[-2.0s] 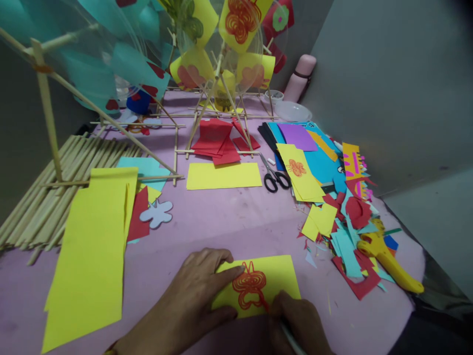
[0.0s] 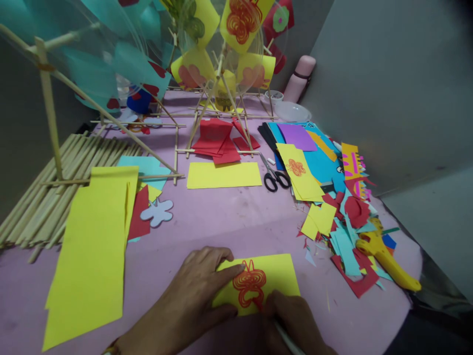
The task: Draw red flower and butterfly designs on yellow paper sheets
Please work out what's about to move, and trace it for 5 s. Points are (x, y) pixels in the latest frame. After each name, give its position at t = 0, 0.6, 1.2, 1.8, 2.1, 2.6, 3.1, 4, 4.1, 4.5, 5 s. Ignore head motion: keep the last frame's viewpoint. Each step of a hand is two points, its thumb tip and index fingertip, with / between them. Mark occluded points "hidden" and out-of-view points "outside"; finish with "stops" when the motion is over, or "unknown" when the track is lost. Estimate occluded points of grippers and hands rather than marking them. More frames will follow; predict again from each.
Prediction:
white marker with red tip: (279, 329) (278, 329) (306, 314) (280, 329) (278, 324) (278, 324) (277, 324) (275, 328) stops
right hand: (271, 319)/(271, 328) (269, 320)/(268, 328) (278, 290)/(280, 294) (269, 315)/(267, 327) (267, 310)/(264, 322) (266, 307)/(263, 322) (267, 311)/(262, 321) (261, 320)/(259, 329) (261, 320)/(259, 330) (265, 320)/(258, 330) (265, 316)/(260, 328)

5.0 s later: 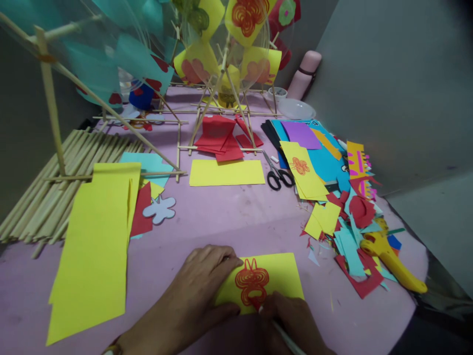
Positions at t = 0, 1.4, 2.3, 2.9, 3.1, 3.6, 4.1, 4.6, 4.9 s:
white marker with red tip: (278, 327) (284, 325) (284, 325) (287, 325) (287, 325) (289, 327) stops
right hand: (268, 315)/(262, 327) (274, 309)/(270, 323) (274, 310)/(269, 322) (279, 309)/(274, 321) (279, 308)/(274, 318) (279, 311)/(276, 322) (281, 312)/(276, 323) (278, 311)/(276, 326) (277, 309)/(274, 324)

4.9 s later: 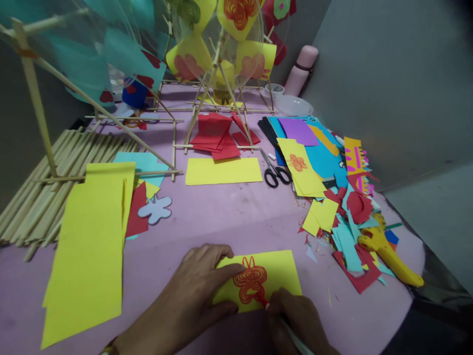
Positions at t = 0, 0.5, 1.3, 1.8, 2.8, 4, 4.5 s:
right hand: (275, 307)/(272, 321) (274, 310)/(272, 323) (272, 308)/(270, 322) (271, 310)/(268, 321) (267, 308)/(264, 321) stops

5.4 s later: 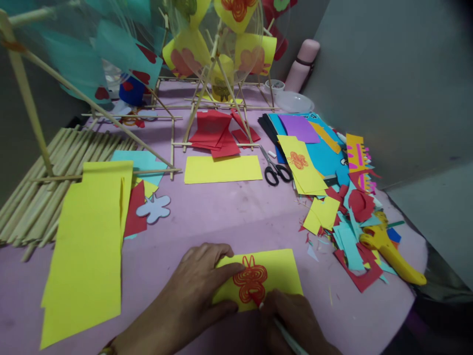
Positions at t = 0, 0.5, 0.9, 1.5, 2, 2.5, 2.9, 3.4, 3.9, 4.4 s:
white marker with red tip: (279, 324) (280, 323) (282, 323) (284, 323) (282, 325) (281, 324) (282, 325) (284, 327) (290, 330) (289, 323)
right hand: (270, 312)/(265, 323) (271, 315)/(266, 323) (274, 311)/(268, 320) (275, 308)/(271, 321) (272, 311)/(270, 324) (274, 312)/(268, 322) (275, 310)/(271, 322) (276, 310)/(273, 326) (279, 312)/(276, 330) (275, 300)/(270, 312)

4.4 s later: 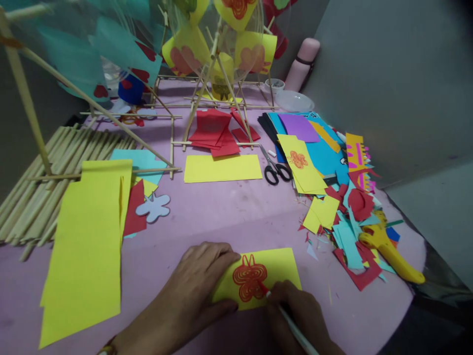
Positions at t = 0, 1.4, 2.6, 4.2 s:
white marker with red tip: (289, 321) (282, 306) (293, 321) hidden
left hand: (231, 298)/(242, 263) (222, 299)/(241, 264) (222, 270)/(224, 257) (198, 236)/(197, 218)
right hand: (275, 299)/(270, 311) (268, 283)/(267, 295) (267, 295)/(257, 295) unknown

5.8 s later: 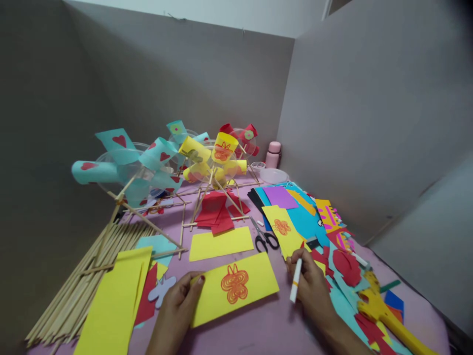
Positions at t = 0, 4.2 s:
white marker with red tip: (297, 273) (296, 317)
left hand: (205, 277)/(207, 282) (224, 304)/(221, 311)
right hand: (288, 261)/(291, 266) (276, 299)/(278, 302)

